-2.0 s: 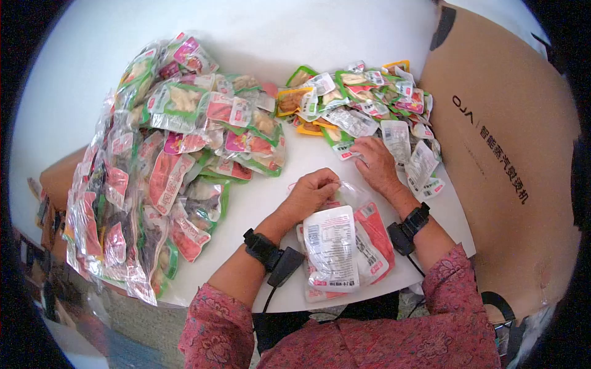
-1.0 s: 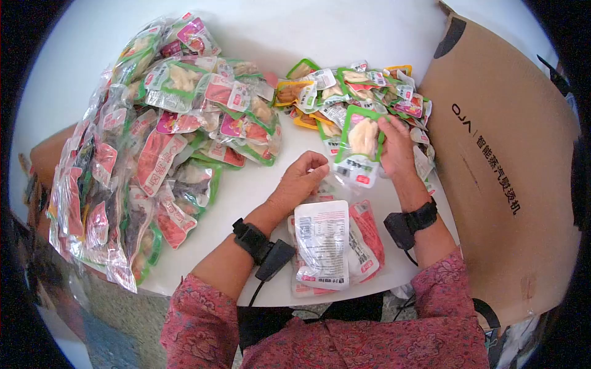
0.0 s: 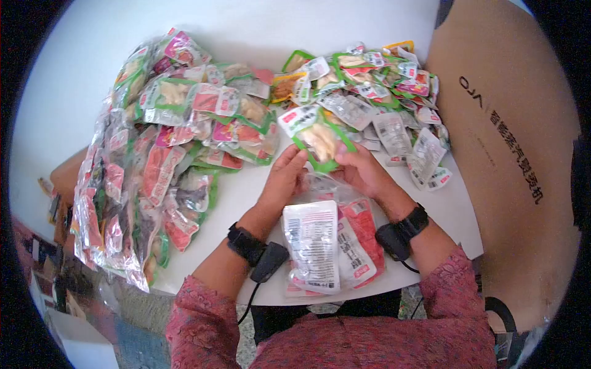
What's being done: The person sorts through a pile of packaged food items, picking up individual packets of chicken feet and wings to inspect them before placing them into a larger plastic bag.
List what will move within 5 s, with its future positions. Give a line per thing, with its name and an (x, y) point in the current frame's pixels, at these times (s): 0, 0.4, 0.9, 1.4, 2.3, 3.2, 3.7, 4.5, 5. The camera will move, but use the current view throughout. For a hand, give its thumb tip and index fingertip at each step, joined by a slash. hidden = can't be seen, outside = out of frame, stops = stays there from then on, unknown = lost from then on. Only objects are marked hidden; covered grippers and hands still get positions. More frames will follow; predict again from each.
green-edged chicken wing packet: (316, 137) (319, 146) (331, 152) (337, 157) (343, 154) (342, 148) (332, 148) (343, 149) (336, 147)
left hand: (304, 150)/(311, 145) (314, 160)/(319, 154) (325, 171)/(330, 159) (326, 177)/(331, 164) (327, 178)/(334, 170) (317, 173)/(320, 170) (313, 161)/(318, 162) (315, 156)/(327, 161) (315, 168)/(320, 173)
right hand: (339, 154)/(327, 144) (331, 171)/(320, 164) (341, 148)/(330, 144) (355, 136)/(341, 143) (355, 137)/(347, 136) (354, 137)/(347, 134) (351, 139)/(337, 136) (356, 135)/(350, 127) (355, 134)/(352, 125)

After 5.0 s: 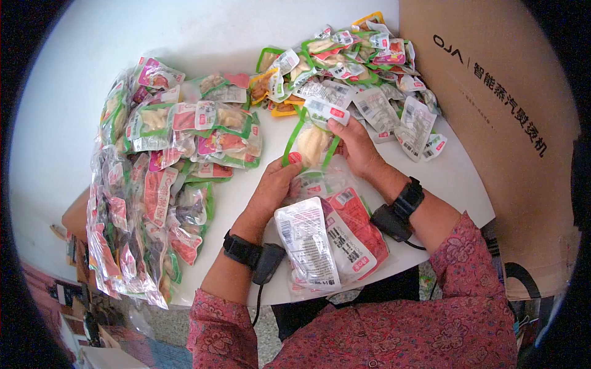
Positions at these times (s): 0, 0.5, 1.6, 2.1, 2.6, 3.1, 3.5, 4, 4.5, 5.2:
clear plastic bag of snack packets: (330, 234) (330, 234) (330, 234) (330, 234) (330, 234) (329, 230) (337, 228) (341, 231) (348, 230) (340, 228)
green-edged chicken wing packet: (316, 136) (318, 135) (318, 136) (318, 135) (325, 137) (319, 127) (321, 127) (320, 115) (339, 197) (352, 209)
left hand: (298, 161)/(306, 165) (298, 157)/(307, 163) (296, 155)/(306, 165) (297, 155)/(308, 165) (301, 159)/(309, 167) (304, 162)/(302, 153) (319, 158)/(313, 150) (324, 155)/(314, 152) (332, 145)/(323, 143) (316, 151)/(316, 160)
right hand: (331, 119)/(329, 110) (346, 111)/(328, 116) (343, 113)/(329, 119) (342, 114)/(330, 115) (345, 113)/(338, 111) (341, 106)/(335, 98) (338, 106)/(328, 96) (341, 97)/(333, 84) (323, 168)/(316, 167) (332, 128)/(324, 132)

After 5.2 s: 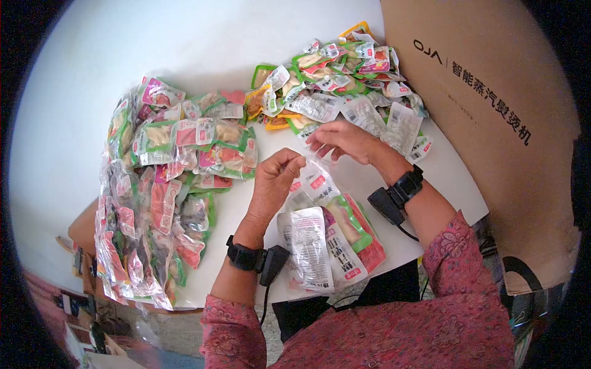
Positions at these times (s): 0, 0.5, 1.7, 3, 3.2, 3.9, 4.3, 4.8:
magenta and white chicken feet packet: (314, 106) (310, 108) (289, 127) (302, 136) (302, 134) (296, 133) stops
left hand: (302, 160)/(303, 168) (301, 165)/(307, 169) (293, 163)/(299, 167) (300, 166)/(305, 160) (296, 163)/(303, 157) stops
right hand: (318, 138)/(311, 142) (327, 115)/(322, 109) (332, 112)/(324, 105) (304, 153)/(301, 143) (307, 146)/(302, 139) (310, 145)/(306, 141) (311, 145)/(309, 143) (311, 142)/(313, 148)

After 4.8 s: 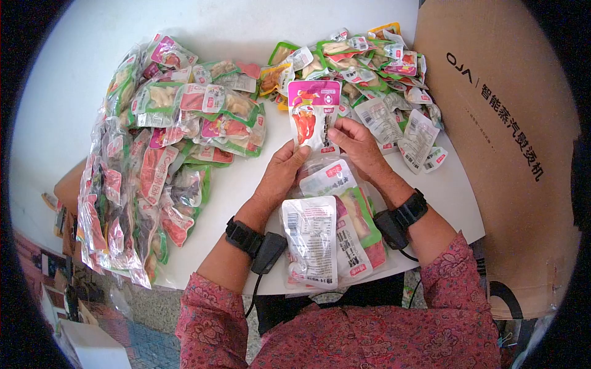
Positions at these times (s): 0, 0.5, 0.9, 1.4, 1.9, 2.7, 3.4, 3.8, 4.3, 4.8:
magenta and white chicken feet packet: (314, 116) (314, 117) (312, 116) (311, 117) (311, 117) (317, 117) (331, 111) (330, 113) (311, 121) (310, 121)
left hand: (307, 146)/(314, 141) (306, 147)/(313, 142) (306, 149)/(312, 141) (306, 149)/(311, 142) (306, 151)/(311, 142) (304, 145)/(311, 141) (313, 153)/(320, 152) (309, 150)/(315, 149) (286, 135)/(292, 131) (296, 138)/(293, 127)
right hand: (330, 130)/(330, 137) (329, 133)/(333, 141) (328, 134)/(333, 139) (327, 136)/(335, 139) (327, 136)/(330, 138) (329, 134)/(332, 138) (333, 126)/(330, 114) (331, 128)/(329, 114) (347, 116)/(336, 114) (343, 121)/(335, 117)

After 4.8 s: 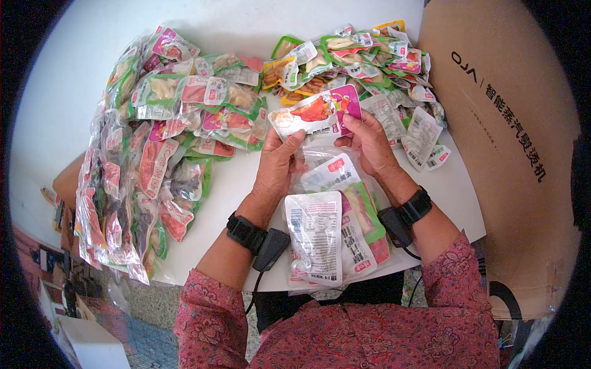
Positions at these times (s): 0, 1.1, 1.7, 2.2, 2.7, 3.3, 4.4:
clear plastic bag of snack packets: (336, 222) (336, 222) (337, 219) (360, 226) (367, 225) (372, 226) (343, 215)
green-edged chicken wing packet: (349, 195) (349, 195) (352, 194) (373, 206) (384, 224) hidden (348, 178)
magenta and white chicken feet packet: (315, 114) (341, 115) (358, 100) (351, 110) (362, 176) (370, 204) (364, 220)
left hand: (300, 131)/(297, 121) (304, 141)/(308, 126) (318, 151)/(319, 145) (341, 134)/(342, 129) (361, 148)/(361, 142) (355, 126)/(352, 123) (316, 138)/(319, 145)
right hand: (348, 116)/(339, 112) (358, 107)/(344, 101) (375, 98)/(368, 88) (366, 98)/(357, 84) (360, 138)/(341, 120) (367, 141)/(345, 143) (376, 128)/(388, 112)

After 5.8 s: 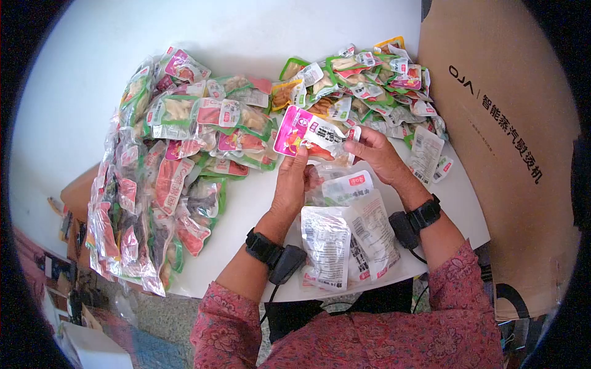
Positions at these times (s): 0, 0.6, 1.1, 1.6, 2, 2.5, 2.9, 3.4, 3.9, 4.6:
magenta and white chicken feet packet: (317, 137) (317, 138) (319, 139) (318, 140) (319, 139) (327, 131) (332, 135) stops
left hand: (304, 146)/(316, 152) (320, 155)/(320, 150) (323, 160)/(323, 153) (323, 167)/(323, 152) (322, 161)/(321, 149) (324, 158)/(329, 157) (315, 155)/(320, 156) (326, 162)/(326, 155) (324, 160)/(329, 155) (320, 159)/(329, 155)
right hand: (348, 143)/(343, 141) (344, 149)/(343, 148) (345, 151)/(346, 151) (347, 147)/(342, 148) (348, 149)/(344, 152) (348, 149)/(337, 139) (342, 152)/(334, 142) (339, 162)/(331, 149) (342, 161)/(332, 146) (346, 153)/(336, 143)

